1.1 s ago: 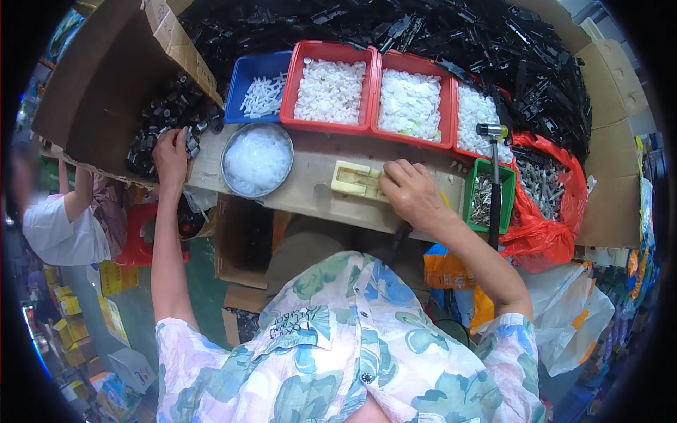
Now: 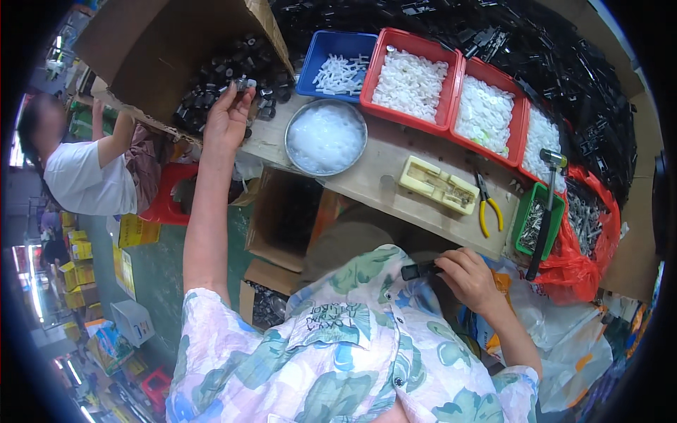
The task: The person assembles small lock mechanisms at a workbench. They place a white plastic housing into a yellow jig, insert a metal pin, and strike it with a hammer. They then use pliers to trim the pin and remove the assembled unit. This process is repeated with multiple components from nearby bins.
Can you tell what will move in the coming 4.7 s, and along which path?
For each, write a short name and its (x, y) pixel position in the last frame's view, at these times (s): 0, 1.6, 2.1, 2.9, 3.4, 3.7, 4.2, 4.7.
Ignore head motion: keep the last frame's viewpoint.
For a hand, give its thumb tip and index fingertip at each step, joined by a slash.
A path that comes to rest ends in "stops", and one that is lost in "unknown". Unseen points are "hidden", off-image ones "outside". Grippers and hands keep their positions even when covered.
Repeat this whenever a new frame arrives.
long black plastic housing: (423, 269) hidden (443, 186) stops
small silver motor: (240, 85) (421, 163) (435, 177) (415, 173) stops
small silver motor: (250, 84) (425, 157) (443, 166) (417, 149) stops
left hand: (231, 86)/(236, 84) (407, 157)/(416, 155) (424, 178)/(431, 162) (409, 167)/(408, 163) (411, 167)/(410, 164) (416, 139)/(415, 134) (416, 96)/(411, 90) (420, 93)/(416, 88)
right hand: (444, 276)/(440, 262) (428, 166)/(428, 150) (445, 174)/(448, 155) (420, 184)/(420, 166) (504, 207)/(511, 196) (530, 225)/(533, 218) (530, 222)/(532, 220) (538, 226)/(540, 227)

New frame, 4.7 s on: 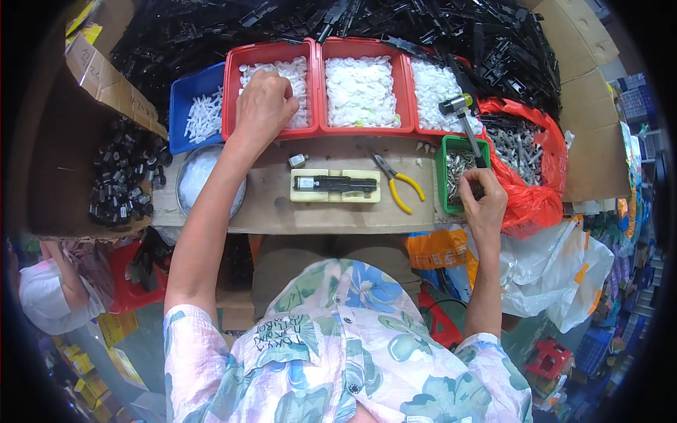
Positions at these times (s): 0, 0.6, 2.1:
small white plastic gear: hidden (345, 181) (329, 203)
thin metal pin: hidden (363, 184) (336, 203)
left hand: (289, 98)/(284, 95) (333, 175)/(335, 165) (329, 209)/(333, 187)
right hand: (465, 180)/(468, 179) (375, 188)/(377, 184) (343, 206)/(342, 197)

